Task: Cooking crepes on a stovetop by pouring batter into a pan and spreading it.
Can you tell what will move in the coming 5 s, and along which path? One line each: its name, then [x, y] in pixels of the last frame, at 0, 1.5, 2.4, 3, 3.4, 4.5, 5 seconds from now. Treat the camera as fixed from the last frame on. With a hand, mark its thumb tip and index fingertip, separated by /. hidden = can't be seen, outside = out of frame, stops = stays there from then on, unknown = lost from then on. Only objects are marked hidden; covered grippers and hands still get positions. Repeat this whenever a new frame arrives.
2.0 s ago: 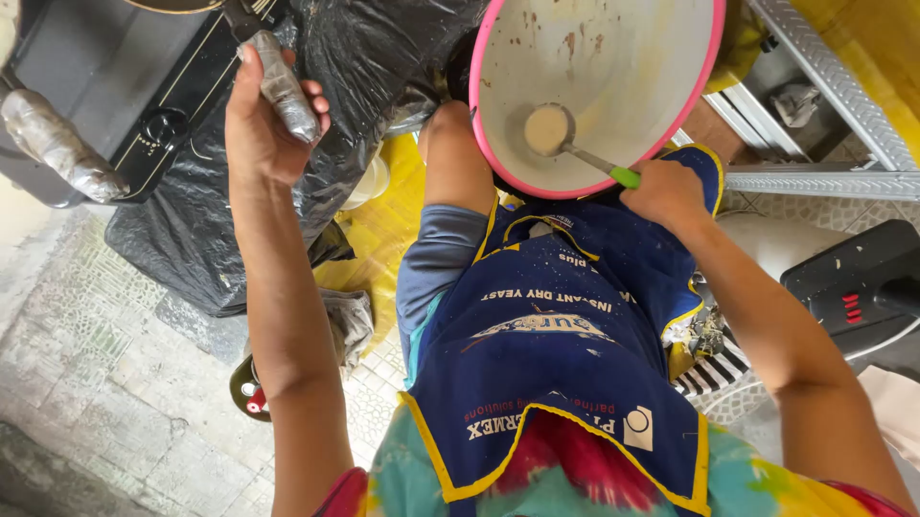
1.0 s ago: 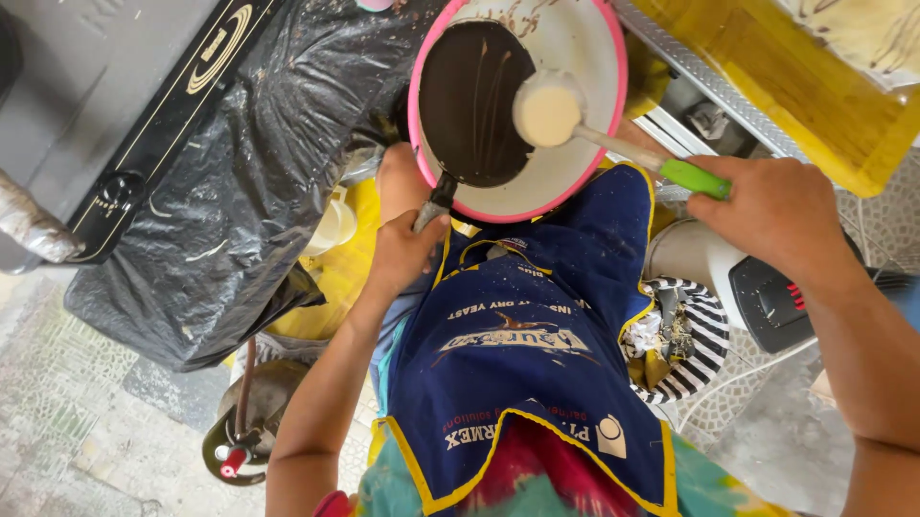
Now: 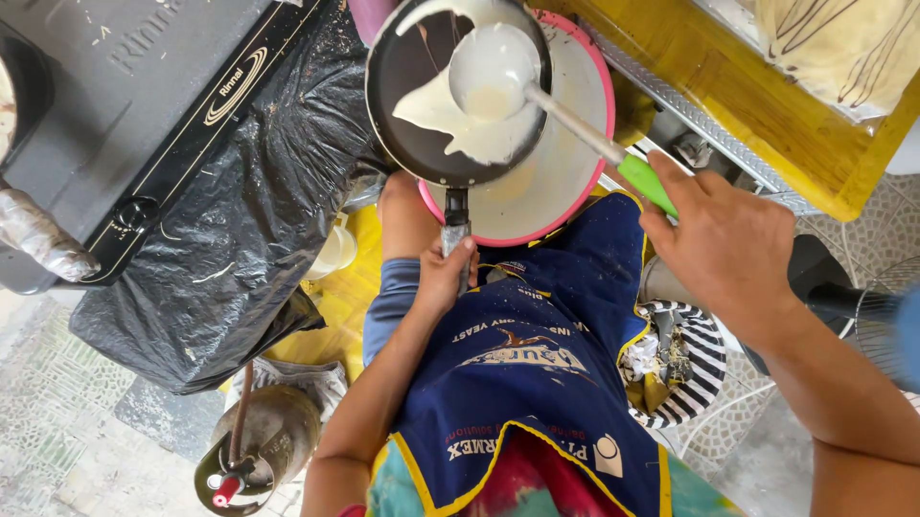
frying pan with wrapped handle: [457, 89] [565, 141] [568, 143] [555, 146] [495, 130] [540, 145] [503, 120]
metal ladle with green handle: [568, 122] [651, 136] [605, 121] [609, 117] [630, 133] [548, 213] [539, 197]
left hand: [473, 239]/[469, 257] [497, 268]/[479, 282] [501, 272]/[495, 285] [491, 272]/[485, 284] [449, 262]/[433, 272] [451, 244]/[433, 242] [479, 235]/[462, 242]
right hand: [645, 201]/[656, 154] [700, 227]/[717, 190] [652, 205]/[665, 161] [644, 207]/[662, 175] [640, 218]/[666, 185] [567, 234]/[568, 228] [511, 193]/[503, 178]

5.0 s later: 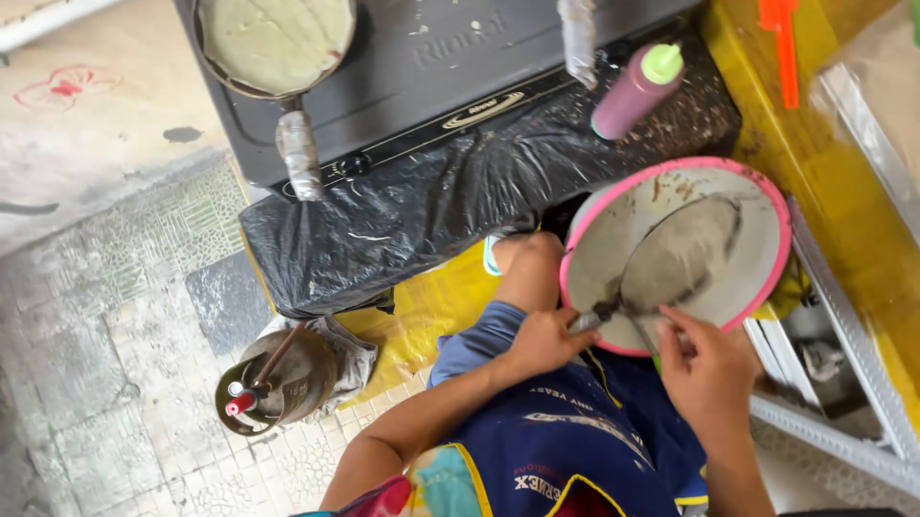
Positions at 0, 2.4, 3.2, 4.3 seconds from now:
frying pan with wrapped handle: [680, 256] [240, 190] stops
frying pan with wrapped handle: [276, 32] hidden [468, 42] [489, 67]
white mixing bowl with pink rim: [676, 254] [676, 254] [676, 254] [698, 243]
left hand: [597, 335]/[573, 329] [477, 175]/[460, 185] [442, 319]/[441, 318] [600, 241]/[592, 205]
right hand: [664, 327]/[664, 310] outside [516, 158]/[494, 171] [815, 176]/[809, 173]

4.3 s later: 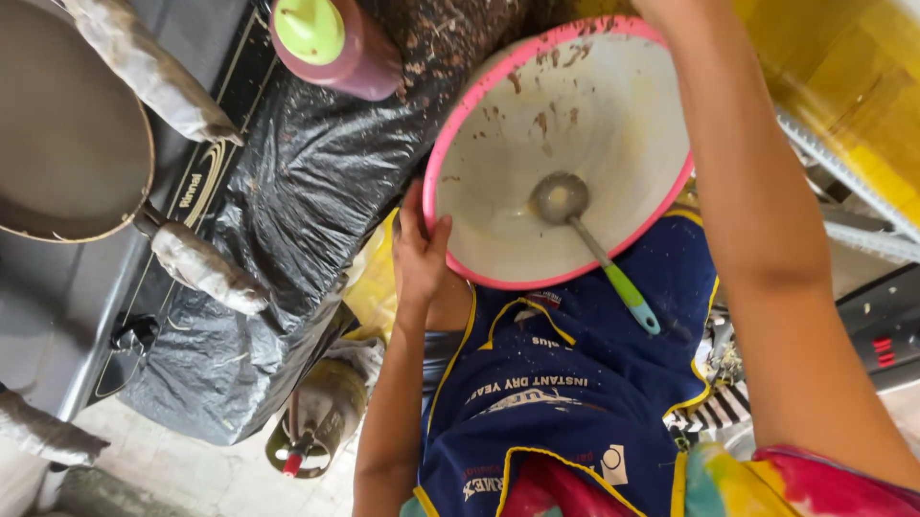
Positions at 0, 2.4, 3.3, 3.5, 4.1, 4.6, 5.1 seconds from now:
metal ladle with green handle: [589, 244] [572, 258] [488, 304] [514, 310] [542, 315] [522, 320] [497, 304]
white mixing bowl with pink rim: [561, 151] [554, 170] stops
orange spatula: hidden [678, 139] [625, 153] [558, 119] [528, 127] [532, 164] [557, 195]
left hand: [447, 219]/[414, 182] [628, 299]/[654, 291] [490, 323]/[488, 317] [512, 343]/[515, 340] [547, 371]/[555, 360] [532, 368]/[542, 362] [509, 353]/[518, 349]
right hand: [647, 0]/outside [646, 128]/[635, 134] [634, 174]/[637, 141] [559, 134]/[545, 113] [536, 150]/[524, 113] [546, 165]/[531, 147] [568, 187]/[556, 181]

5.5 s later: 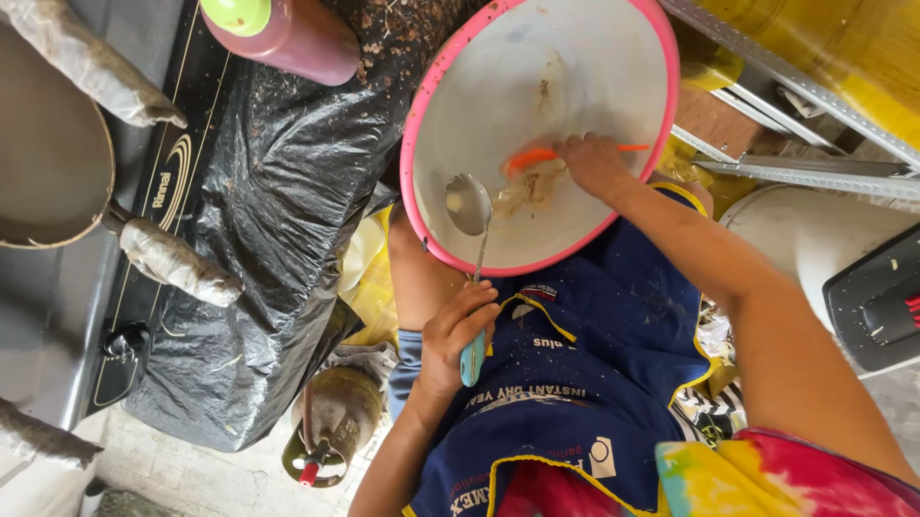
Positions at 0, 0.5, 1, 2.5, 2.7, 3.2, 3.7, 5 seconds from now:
metal ladle with green handle: [479, 261] [478, 268] [473, 277] [453, 236] [463, 223] [464, 225] [475, 232] [493, 248]
orange spatula: [561, 152] [608, 107] [623, 47] [538, 250] [558, 229] [609, 175] [664, 117] [603, 194]
left hand: [496, 316]/[499, 306] [497, 318]/[501, 308] [492, 311]/[497, 305] [451, 261]/[449, 282] [453, 260]/[455, 282] [463, 258]/[462, 282] [476, 264]/[475, 289] [503, 276]/[495, 298]
right hand: [575, 148]/[561, 138] [606, 107]/[605, 102] [621, 58]/[617, 48] [570, 260]/[561, 242] [466, 221]/[467, 222] [471, 245]/[486, 247] [665, 145]/[664, 128] [614, 195]/[612, 188]

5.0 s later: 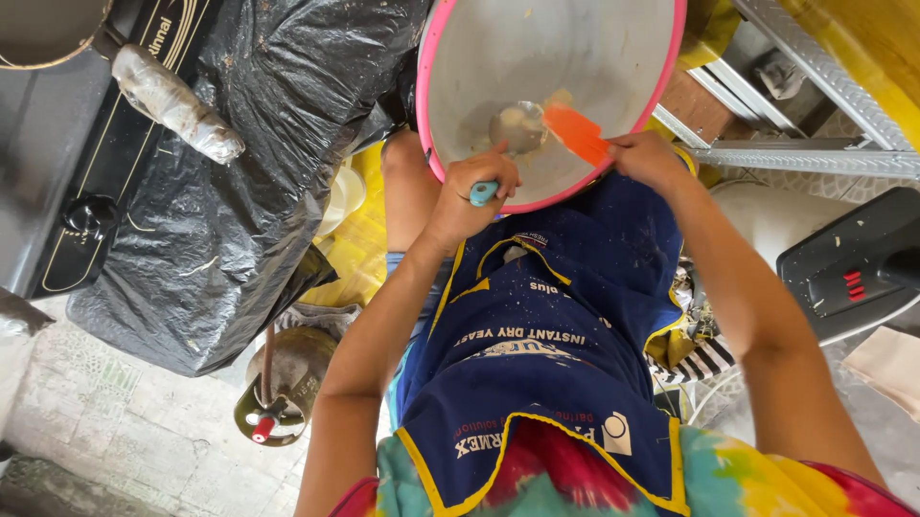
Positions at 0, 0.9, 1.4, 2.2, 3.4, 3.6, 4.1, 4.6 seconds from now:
metal ladle with green handle: [505, 151] [505, 152] [511, 154] [526, 166] [529, 166] [521, 170] [502, 162] [506, 190]
orange spatula: [597, 146] [619, 144] [631, 140] [619, 157] [601, 123] [603, 141] [635, 156] outside
left hand: [509, 185]/[501, 201] [510, 184]/[499, 203] [513, 190]/[502, 211] [526, 199]/[518, 222] [530, 203]/[519, 226] [525, 204]/[514, 227] [513, 198]/[504, 217] [538, 241]/[546, 242]
right hand: [607, 146]/[605, 142] [623, 153]/[612, 139] [631, 149]/[623, 137] [628, 156]/[627, 150] [619, 137]/[613, 126] [618, 146]/[614, 141] [641, 156]/[640, 147] outside

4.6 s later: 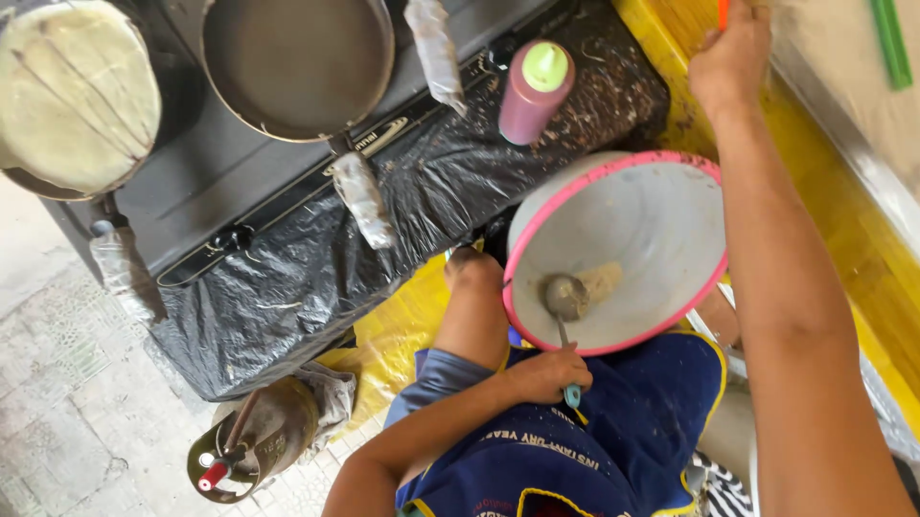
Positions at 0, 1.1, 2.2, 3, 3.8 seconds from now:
frying pan with wrapped handle: [298, 55] [298, 55] [298, 55] outside outside
frying pan with wrapped handle: [434, 50] outside [914, 53] [405, 21] [344, 48]
orange spatula: [723, 14] [674, 3] stops
left hand: [571, 389]/[580, 393] [543, 382]/[560, 383] [447, 286]/[425, 301] [232, 405]/[221, 396] outside
right hand: [717, 33]/outside outside outside [447, 194]/[428, 201] [242, 265]/[258, 234]

